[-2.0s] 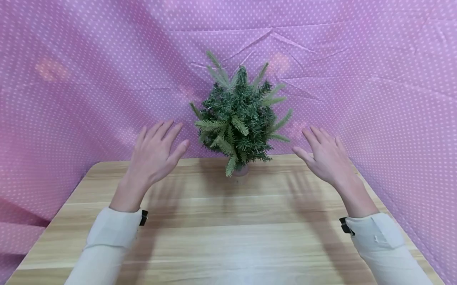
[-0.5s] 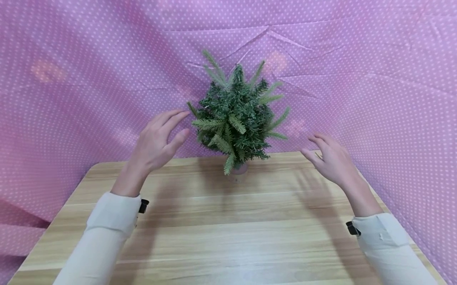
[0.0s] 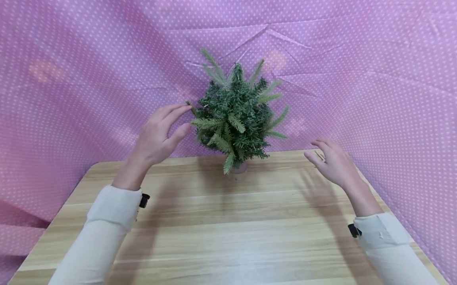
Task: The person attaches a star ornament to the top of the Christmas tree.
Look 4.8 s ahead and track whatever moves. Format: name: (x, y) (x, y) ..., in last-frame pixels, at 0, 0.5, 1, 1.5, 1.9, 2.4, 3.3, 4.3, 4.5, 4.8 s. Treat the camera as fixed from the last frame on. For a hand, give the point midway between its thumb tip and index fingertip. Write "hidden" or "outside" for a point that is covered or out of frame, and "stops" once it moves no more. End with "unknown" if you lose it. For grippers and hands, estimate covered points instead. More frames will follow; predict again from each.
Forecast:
left hand: (188, 116) (194, 109) (198, 105) (203, 102) (206, 102) (210, 100) (218, 102) (220, 108) stops
right hand: (306, 147) (308, 151) (308, 154) (313, 159) (314, 158) (317, 158) (326, 159) (332, 164) (332, 166) (335, 168)

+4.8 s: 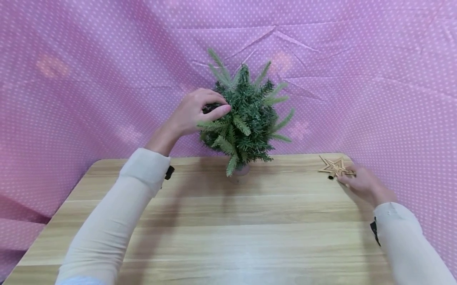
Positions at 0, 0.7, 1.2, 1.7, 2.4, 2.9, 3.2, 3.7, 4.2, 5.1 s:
gold star tree topper: (336, 168) (335, 170) (331, 170) (329, 168) (322, 162) (321, 160) (320, 158) (317, 155) (316, 153) (311, 148)
right hand: (338, 173) (337, 175) (333, 176) (331, 172) (323, 167) (324, 165) (323, 162) (322, 160) (319, 158) (314, 154)

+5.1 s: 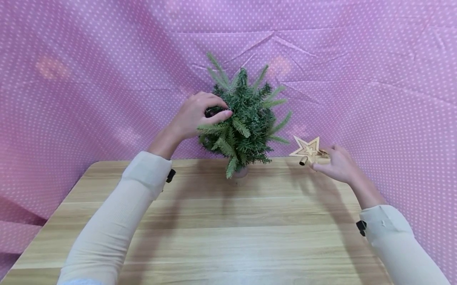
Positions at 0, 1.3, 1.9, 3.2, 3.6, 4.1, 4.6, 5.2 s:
gold star tree topper: (308, 150) (308, 140) (310, 134) (307, 123) (308, 118) (305, 115) (303, 111) (304, 106)
right hand: (312, 156) (311, 148) (313, 144) (310, 132) (309, 128) (307, 126) (305, 122) (305, 117)

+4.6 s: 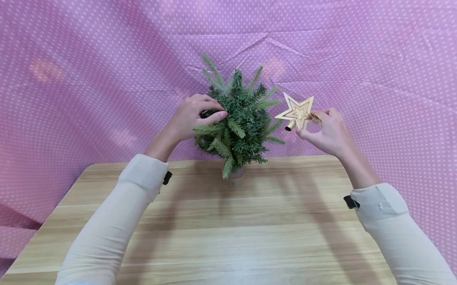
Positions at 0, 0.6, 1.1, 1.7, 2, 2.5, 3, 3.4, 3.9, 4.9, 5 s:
gold star tree topper: (298, 112) (298, 106) (298, 102) (295, 96) (293, 93) (290, 87) (286, 83) (284, 78) (280, 73) (269, 61) (268, 60)
right hand: (300, 123) (300, 117) (299, 114) (296, 108) (293, 105) (289, 101) (285, 95) (284, 90) (279, 85) (268, 76) (268, 76)

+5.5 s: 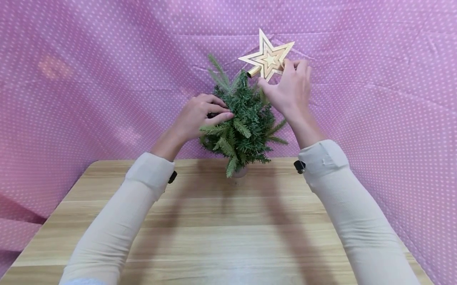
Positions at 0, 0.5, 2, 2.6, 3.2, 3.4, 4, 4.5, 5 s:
gold star tree topper: (268, 58) (268, 57) (264, 53) (262, 52) (261, 52) (260, 53) (260, 53) (258, 53) (254, 53)
right hand: (267, 72) (266, 73) (262, 71) (262, 68) (262, 66) (262, 65) (261, 66) (260, 65) (258, 63)

